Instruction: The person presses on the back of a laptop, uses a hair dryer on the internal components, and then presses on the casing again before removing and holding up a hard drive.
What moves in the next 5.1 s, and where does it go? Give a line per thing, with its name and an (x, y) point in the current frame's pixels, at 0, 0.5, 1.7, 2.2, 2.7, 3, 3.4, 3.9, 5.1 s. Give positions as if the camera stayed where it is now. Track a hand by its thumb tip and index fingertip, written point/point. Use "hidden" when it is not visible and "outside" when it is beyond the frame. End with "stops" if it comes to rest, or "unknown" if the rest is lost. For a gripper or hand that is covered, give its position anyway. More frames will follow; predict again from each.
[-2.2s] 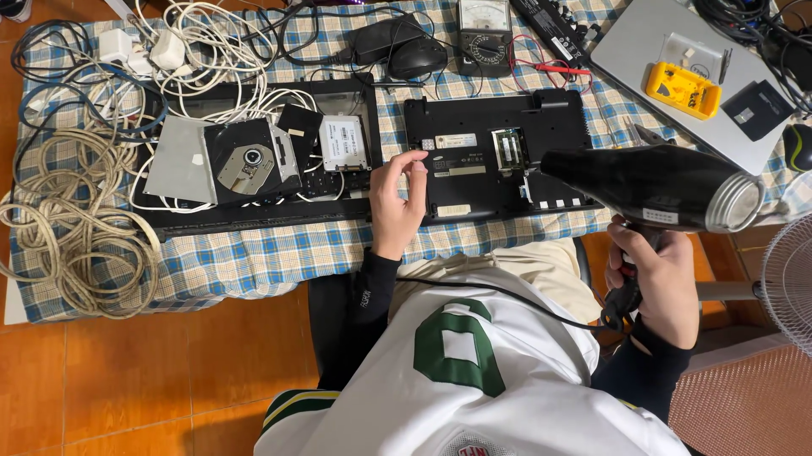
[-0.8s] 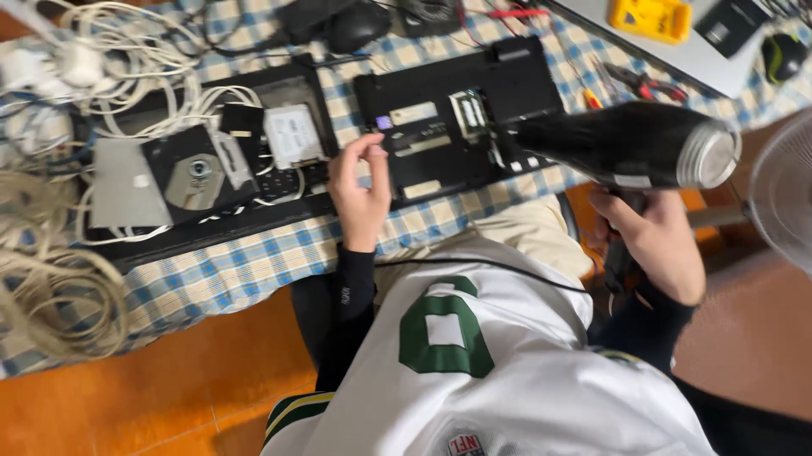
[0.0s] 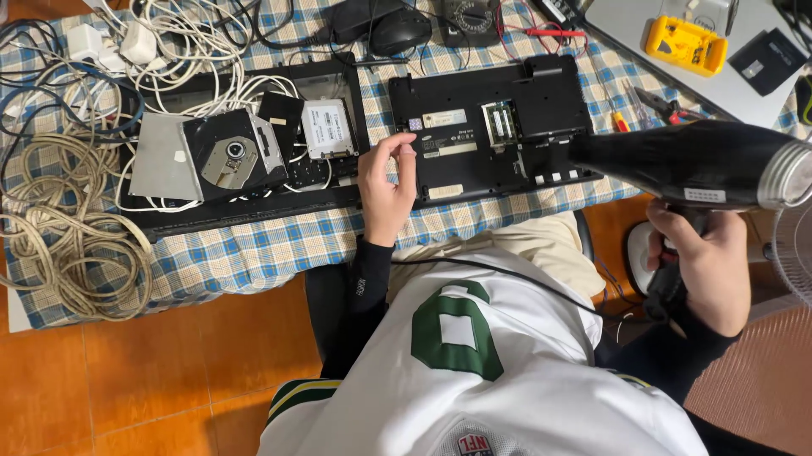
black hair dryer: (704, 166) (702, 161) (697, 170) (691, 172) (689, 172) (687, 171) (687, 170) (680, 168) (664, 159)
right hand: (655, 214)/(658, 209) (660, 205)/(657, 206) (654, 215)/(655, 214) (648, 217)/(650, 214) (646, 218)/(648, 213) (645, 215)/(649, 211) (646, 215)/(646, 210) (643, 212)/(643, 208) (628, 198)/(628, 196)

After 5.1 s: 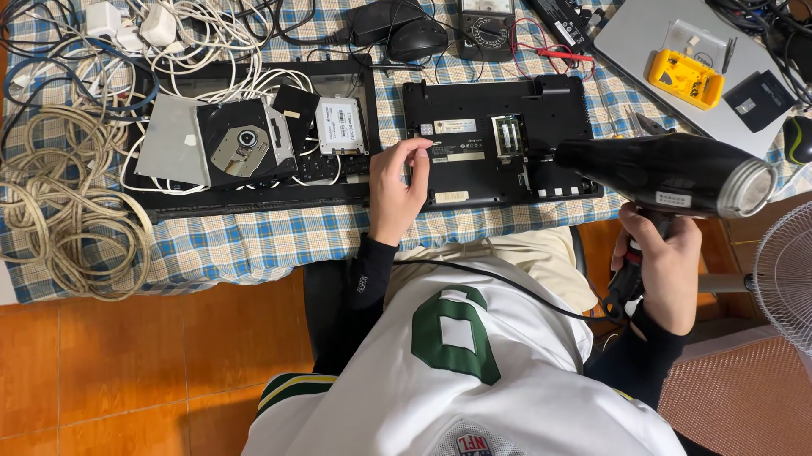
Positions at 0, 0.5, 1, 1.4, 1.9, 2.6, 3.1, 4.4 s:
black hair dryer: (666, 176) (663, 174) (668, 174) (668, 173) (665, 173) (664, 173) (662, 171) (628, 166)
right hand: (630, 212)/(629, 210) (625, 210)/(624, 208) (629, 209)/(626, 207) (629, 209)/(629, 206) (626, 207)/(623, 209) (626, 207)/(623, 207) (623, 204)/(624, 204) (596, 204)/(594, 201)

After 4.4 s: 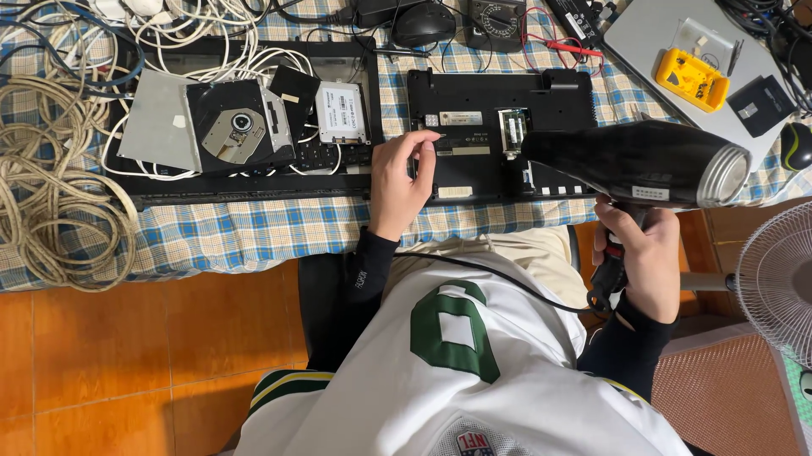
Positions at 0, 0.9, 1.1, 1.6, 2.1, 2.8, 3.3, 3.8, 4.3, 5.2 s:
black hair dryer: (641, 167) (623, 181) (623, 179) (619, 179) (615, 174) (609, 177) (620, 170) (606, 159) (595, 160) (574, 176)
left hand: (432, 146)/(435, 139) (431, 146)/(434, 139) (432, 146)/(435, 139) (433, 146)/(435, 140) (433, 149)/(436, 142) (430, 147)/(433, 140) (427, 151)/(431, 144) (421, 153)/(425, 145) (420, 154)/(423, 147) (396, 155)/(369, 132)
right hand: (605, 205)/(603, 201) (585, 222)/(582, 219) (585, 221)/(583, 219) (583, 222)/(580, 217) (580, 218)/(578, 212) (577, 217)/(577, 212) (585, 209)/(580, 207) (572, 200)/(571, 197) (559, 202)/(562, 199) (547, 220)/(546, 217)

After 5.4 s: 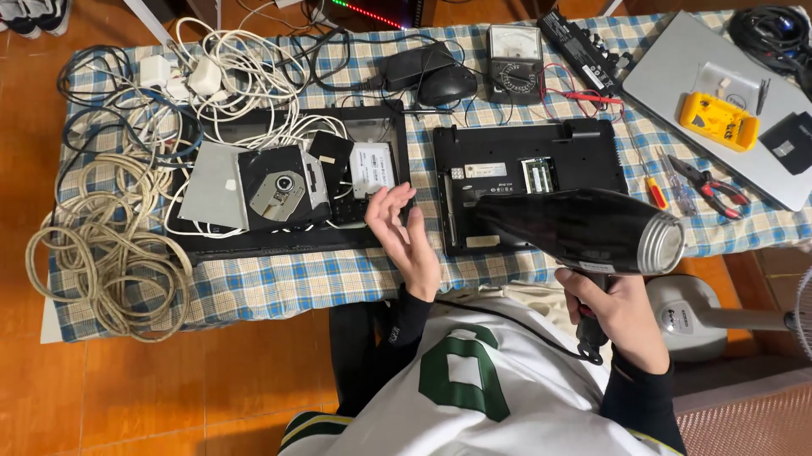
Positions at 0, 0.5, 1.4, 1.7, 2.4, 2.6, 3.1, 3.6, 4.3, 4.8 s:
black hair dryer: (585, 233) (567, 233) (551, 174) (547, 168) (552, 172) (556, 172) (567, 171) (568, 167) stops
left hand: (416, 211)/(388, 189) (415, 218)/(388, 188) (421, 221)/(397, 181) (431, 216)/(412, 180) (432, 212)/(417, 179) (432, 213)/(417, 179) (428, 211)/(404, 181) stops
right hand: (563, 275)/(567, 273) (548, 279)/(547, 275) (529, 225)/(527, 225) (522, 218)/(521, 217) (526, 219)/(524, 217) (530, 219)/(528, 216) (534, 216)/(533, 212) (537, 214)/(536, 213) (540, 213)/(539, 212) (535, 210)/(534, 207)

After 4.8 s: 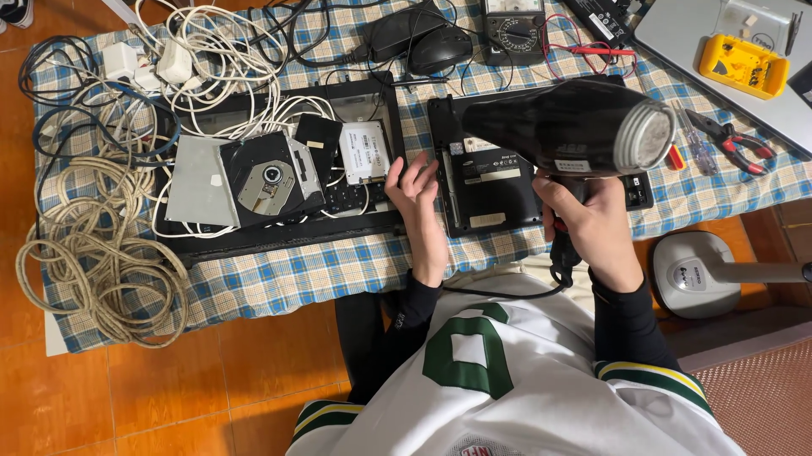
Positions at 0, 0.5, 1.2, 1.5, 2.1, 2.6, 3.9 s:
black hair dryer: (576, 130) (572, 128) (638, 119) (712, 114) (742, 121) (750, 138) (585, 198)
left hand: (427, 187)/(399, 159) (458, 192)/(424, 156) (459, 191)/(424, 155) (451, 183)/(425, 156) (452, 185)/(426, 157) (448, 184)/(423, 155) (415, 186)/(418, 156)
right hand: (540, 184)/(539, 180) (534, 182)/(533, 178) (591, 169)/(587, 169) (656, 157)/(651, 163) (691, 158)/(686, 166) (692, 178)/(683, 185) (562, 252)/(561, 249)

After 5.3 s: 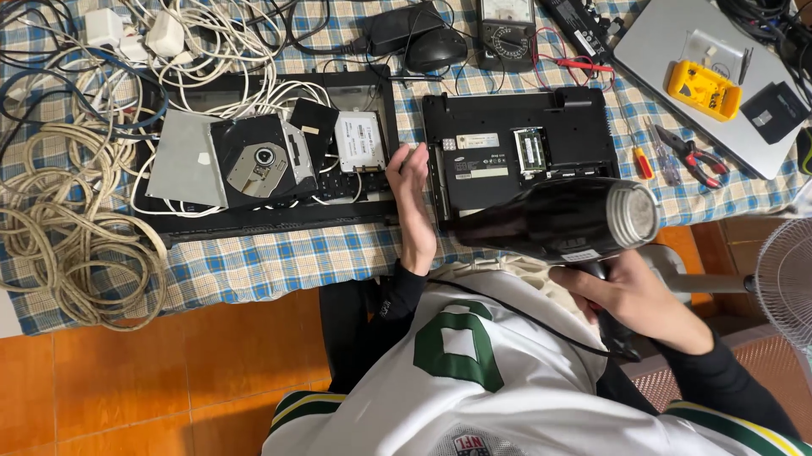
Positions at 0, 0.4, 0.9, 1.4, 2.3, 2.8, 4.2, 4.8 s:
black hair dryer: (566, 222) (629, 190) (740, 180) (749, 163) (733, 165) stops
left hand: (404, 175)/(410, 145) (414, 175)/(408, 147) (421, 175)/(413, 146) stops
right hand: (563, 280)/(564, 275) (616, 246)/(625, 252) (717, 232)/(719, 269) (709, 211)/(707, 234) (694, 219)/(689, 233) (691, 221)/(688, 233) (689, 219)/(684, 227) (689, 218)/(680, 223)

